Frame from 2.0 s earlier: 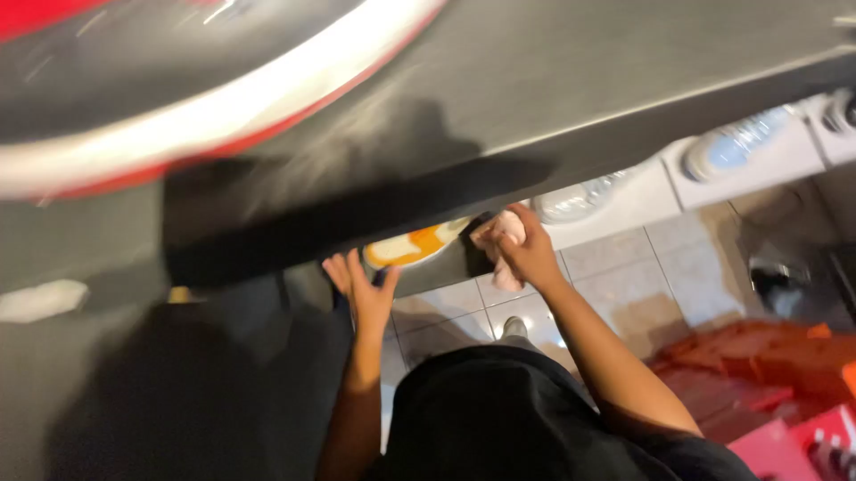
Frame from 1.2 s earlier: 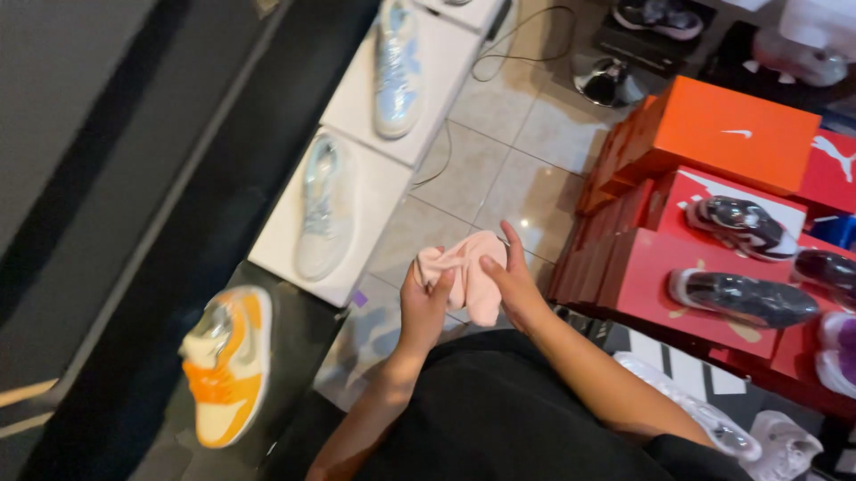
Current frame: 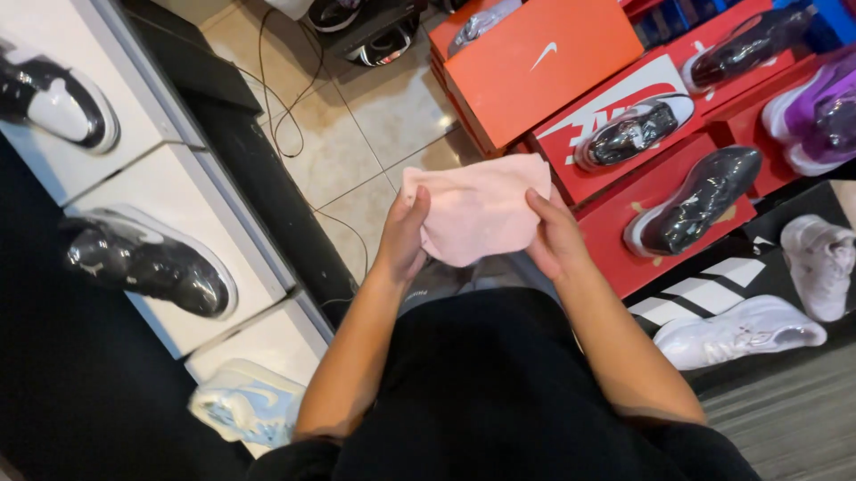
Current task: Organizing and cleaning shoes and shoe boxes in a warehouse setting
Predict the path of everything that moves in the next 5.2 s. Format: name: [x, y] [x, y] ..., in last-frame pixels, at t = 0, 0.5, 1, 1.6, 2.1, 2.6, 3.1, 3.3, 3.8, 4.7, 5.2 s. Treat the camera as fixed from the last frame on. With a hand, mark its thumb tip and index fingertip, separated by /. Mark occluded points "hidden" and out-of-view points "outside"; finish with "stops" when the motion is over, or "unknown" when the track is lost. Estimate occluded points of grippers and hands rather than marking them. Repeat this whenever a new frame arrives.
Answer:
pink cleaning cloth: [476, 208] [534, 129] [518, 94] [539, 10] [538, 1] [586, 94] outside outside outside outside outside
small pink plastic-wrapped Nike sneaker: [484, 23] [484, 23] [484, 23] [497, 13] outside outside outside outside [789, 1] outside outside
left hand: [419, 191]/[427, 178] [543, 124]/[529, 66] [517, 71]/[517, 45] [490, 37]/[476, 20] [485, 6]/outside outside outside outside [766, 6]/outside outside outside
right hand: [528, 194]/[531, 171] [596, 138]/[534, 110] [529, 106]/[528, 99] [534, 21]/[548, 20] [534, 12]/[546, 6] [551, 126]/[562, 123] [722, 36]/outside [743, 13]/outside outside [691, 38]/outside [695, 36]/outside

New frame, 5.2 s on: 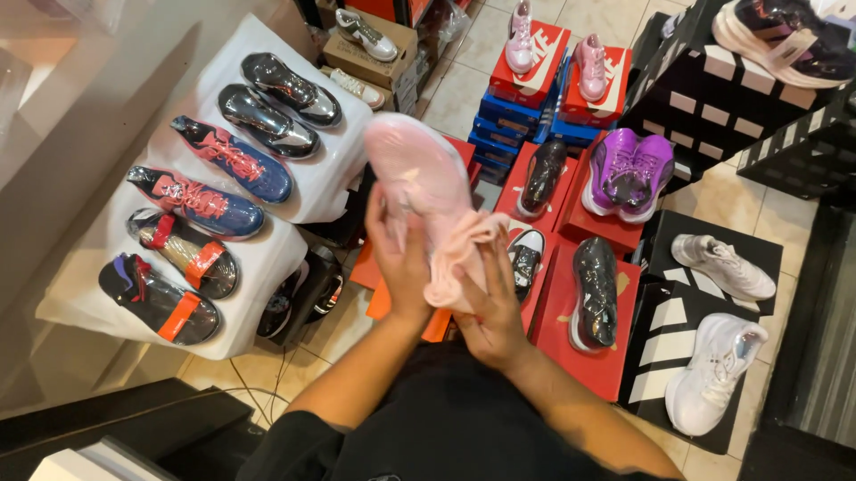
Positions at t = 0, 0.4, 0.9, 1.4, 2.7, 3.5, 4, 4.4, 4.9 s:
pink cleaning cloth: [464, 257] [532, 248] [531, 253] [533, 272] [485, 255] [565, 342] [580, 373] [553, 343] [396, 206]
small pink plastic-wrapped Nike sneaker: [424, 194] [492, 237] [428, 207] [458, 217] [466, 210] [548, 310] [557, 309] [563, 303] [563, 303]
left hand: [416, 217]/[378, 185] [465, 240]/[462, 203] [401, 213]/[393, 170] [432, 240]/[428, 204] [450, 228]/[441, 196] [559, 305]/[543, 290] [557, 303]/[541, 300] [536, 306]/[531, 303] [330, 284]/[335, 284]
right hand: [451, 308]/[449, 270] [533, 248]/[514, 219] [562, 258]/[541, 240] [558, 286]/[546, 263] [470, 284]/[465, 257] [556, 338]/[576, 324] [583, 368]/[602, 360] [553, 343]/[573, 331] [395, 222]/[398, 201]

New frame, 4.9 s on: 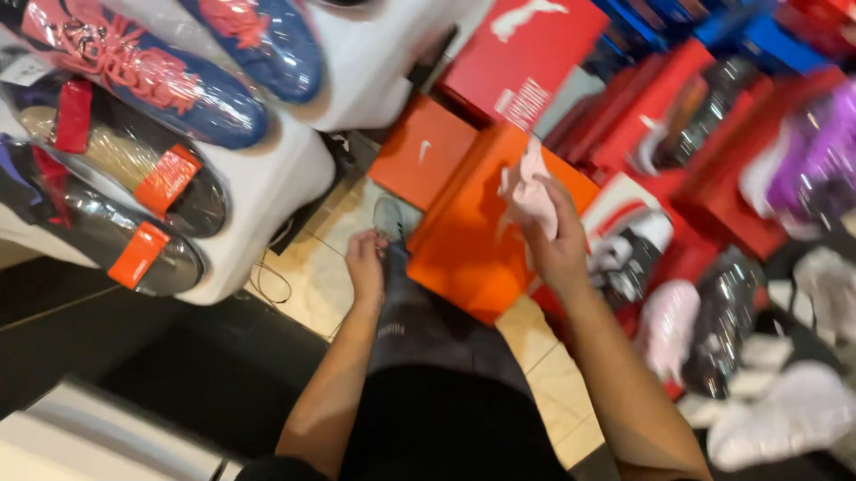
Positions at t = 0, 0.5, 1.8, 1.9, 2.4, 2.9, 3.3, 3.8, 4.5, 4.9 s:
pink cleaning cloth: [531, 191] [437, 111] [354, 204] [352, 208] [484, 263] [533, 259] [520, 209] [470, 249] [466, 238] [462, 230]
small orange Nike shoe box: [424, 151] [421, 171] [337, 252] [332, 269] [407, 335] [496, 273] [495, 267] [505, 266] [510, 272] [511, 261]
left hand: [371, 231]/[377, 229] [402, 185]/[400, 188] [325, 278]/[304, 277] [317, 298]/[295, 299] [353, 345]/[328, 328] [436, 279]/[388, 255] [436, 261]/[410, 237] [488, 277]/[498, 232] [477, 235]/[459, 211] [489, 245]/[493, 211]
right hand: [523, 218]/[536, 182] [442, 131]/[433, 112] [365, 222]/[349, 199] [359, 225]/[350, 200] [479, 290]/[484, 247] [491, 292]/[494, 279] [481, 235]/[483, 225] [518, 271]/[561, 243] [499, 285]/[562, 263] [499, 277]/[563, 259]

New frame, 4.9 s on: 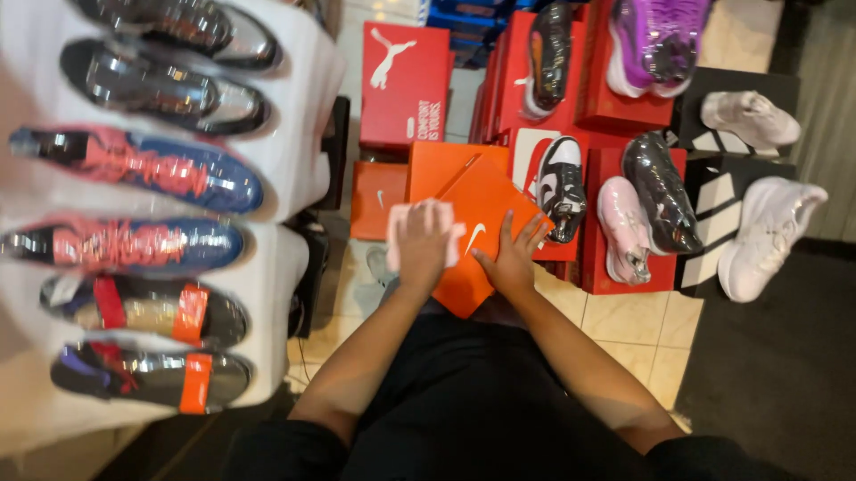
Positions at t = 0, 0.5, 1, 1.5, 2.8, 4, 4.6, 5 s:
pink cleaning cloth: [424, 234] [417, 259] [454, 317] [482, 250] [480, 263] [519, 300] [536, 271] [589, 264]
small orange Nike shoe box: [472, 235] [469, 234] [473, 240] [472, 243] [475, 233] [494, 239] [529, 259] [527, 255]
left hand: [450, 234]/[438, 207] [436, 257]/[410, 242] [456, 313]/[439, 309] [471, 260]/[452, 238] [432, 234]/[417, 213] [500, 325]/[494, 262] [515, 260]/[512, 268] [591, 281]/[607, 258]
right hand: [472, 253]/[510, 212] [477, 251]/[507, 209] [481, 257]/[515, 207] [500, 244]/[521, 205] [469, 293]/[470, 273] [514, 318]/[535, 288] [609, 307]/[624, 283] [602, 321]/[613, 287]

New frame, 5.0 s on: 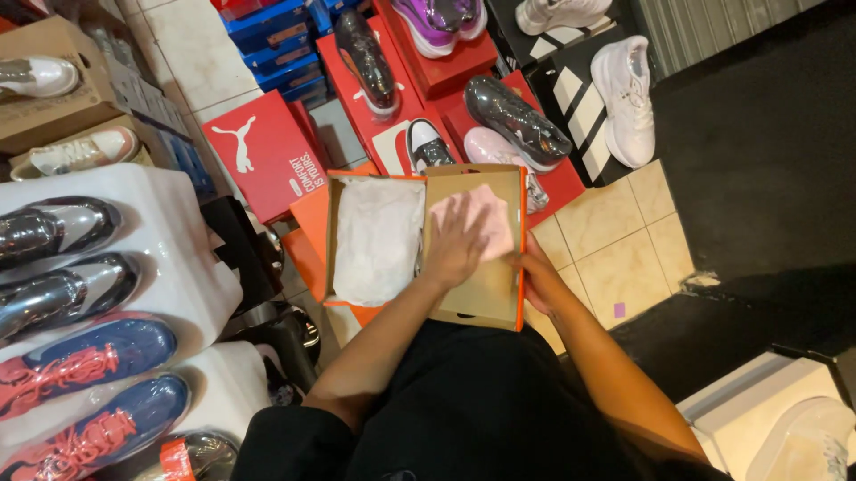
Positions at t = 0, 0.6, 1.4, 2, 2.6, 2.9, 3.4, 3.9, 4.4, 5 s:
pink cleaning cloth: [476, 222] [481, 202] [465, 274] [441, 273] [290, 292] [324, 320] [341, 320] [368, 317] [363, 319] [348, 309]
small pink plastic-wrapped Nike sneaker: [502, 159] [502, 159] [502, 159] [502, 159] [502, 159] [502, 159] [502, 159] [501, 164] [382, 237] [374, 250]
small orange Nike shoe box: [424, 244] [419, 245] [423, 246] [416, 245] [356, 259] [364, 252] [365, 254] [379, 246] [367, 250] [362, 254]
left hand: [485, 235]/[489, 207] [499, 214]/[496, 185] [472, 301]/[486, 272] [445, 300]/[460, 267] [263, 276]/[283, 272] [326, 288]/[311, 280] [326, 294]/[317, 278] [350, 294]/[339, 285] [348, 295]/[335, 281] [337, 274]/[327, 269]
right hand: [514, 264]/[513, 227] [515, 264]/[508, 228] [522, 262]/[514, 234] [515, 261]/[510, 228] [383, 287]/[386, 254] [395, 268]/[432, 238] [466, 219]/[475, 199] [508, 188]/[523, 165] [386, 273]/[406, 245] [397, 236]/[431, 206]

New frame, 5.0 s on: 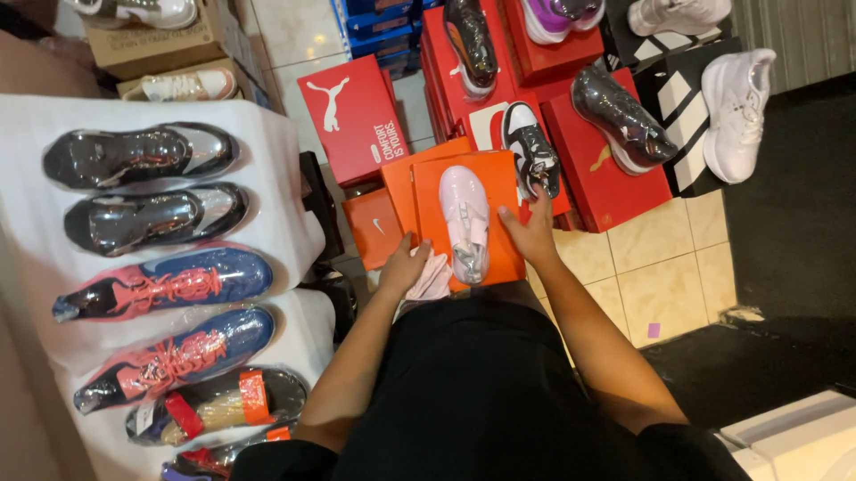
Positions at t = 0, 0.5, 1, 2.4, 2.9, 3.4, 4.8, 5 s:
pink cleaning cloth: [429, 277] [436, 275] [479, 278] [582, 221] [471, 273] [347, 238] [351, 226] [344, 231]
small pink plastic-wrapped Nike sneaker: [464, 223] [465, 225] [512, 218] [667, 135] [650, 134] [490, 157] hidden hidden
small orange Nike shoe box: [467, 222] [472, 216] [524, 205] [632, 143] [602, 151] [464, 166] hidden hidden
second small orange Nike shoe box: [373, 227] [373, 227] [373, 227] [373, 227] [373, 227] [373, 227] [362, 251] [365, 267]
left hand: [429, 240]/[411, 236] [446, 242]/[415, 232] [496, 236]/[459, 229] [588, 186]/[556, 186] [457, 251]/[452, 249] [344, 259]/[368, 242] [376, 271]/[380, 287] [387, 295]/[385, 305]
right hand: [500, 211]/[534, 188] [486, 226]/[506, 208] [539, 217]/[550, 198] [670, 136]/[657, 129] [665, 123]/[683, 104] [339, 293]/[322, 249] [348, 222]/[353, 217] [342, 226]/[341, 226]

